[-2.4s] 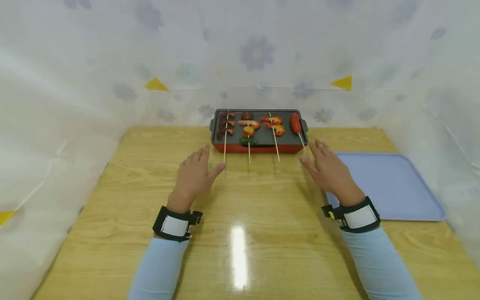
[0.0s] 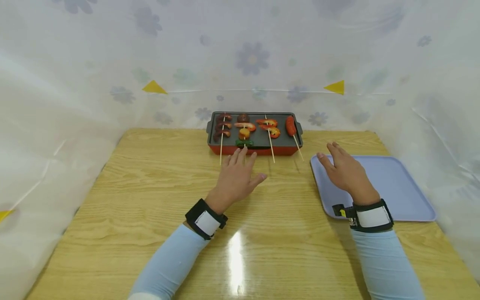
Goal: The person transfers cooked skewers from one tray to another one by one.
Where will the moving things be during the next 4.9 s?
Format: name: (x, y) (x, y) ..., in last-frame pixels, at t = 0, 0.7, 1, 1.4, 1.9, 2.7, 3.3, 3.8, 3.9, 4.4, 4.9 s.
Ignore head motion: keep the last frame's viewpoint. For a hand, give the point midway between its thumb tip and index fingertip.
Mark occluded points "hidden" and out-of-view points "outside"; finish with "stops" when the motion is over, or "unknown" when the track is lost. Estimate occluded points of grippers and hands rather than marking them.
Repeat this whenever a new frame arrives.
left hand: (262, 164) (270, 163) (272, 162) (274, 163) (279, 164) (288, 166) (294, 168) (296, 171) unknown

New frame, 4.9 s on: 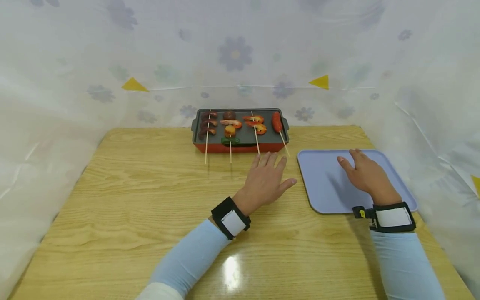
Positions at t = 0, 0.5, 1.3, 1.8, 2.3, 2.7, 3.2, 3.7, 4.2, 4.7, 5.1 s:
left hand: (292, 169) (295, 171) (301, 177) (306, 182) (305, 180) (311, 182) stops
right hand: (348, 154) (351, 154) (357, 153) (357, 154) (358, 154) (363, 155) (367, 159) (369, 162) (372, 164) (378, 171) (392, 173)

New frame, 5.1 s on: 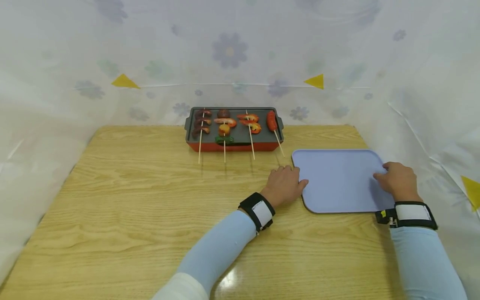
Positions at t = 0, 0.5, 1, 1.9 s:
right hand: (385, 172) (391, 173) (394, 177) (392, 179)

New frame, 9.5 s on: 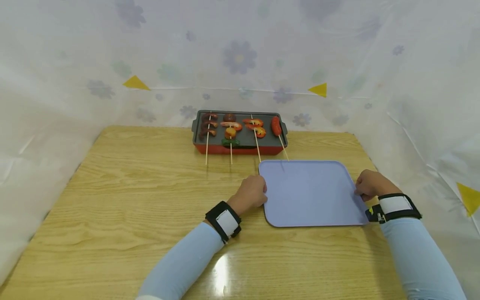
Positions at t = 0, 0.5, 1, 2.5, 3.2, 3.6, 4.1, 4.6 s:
lavender plastic tray: (311, 193) (308, 193) (306, 193) (297, 194) (293, 195) (290, 195) (287, 195) (282, 195)
left hand: (265, 196) (262, 197) (259, 198) (251, 198) (246, 199) (244, 199) (240, 199) (236, 199)

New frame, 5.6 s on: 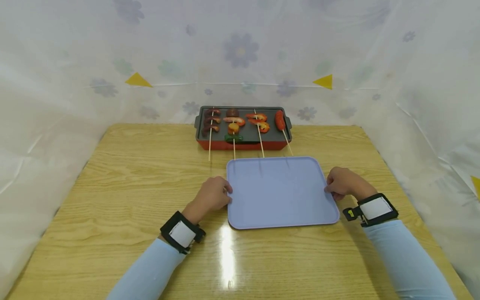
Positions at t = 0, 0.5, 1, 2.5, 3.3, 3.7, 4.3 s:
lavender plastic tray: (280, 192) (274, 192) (269, 193) (256, 192) (251, 192) stops
left hand: (233, 197) (226, 198) (221, 198) (208, 197) (202, 195) stops
right hand: (330, 192) (325, 192) (320, 192) (308, 192) (304, 194) (304, 194) (303, 190)

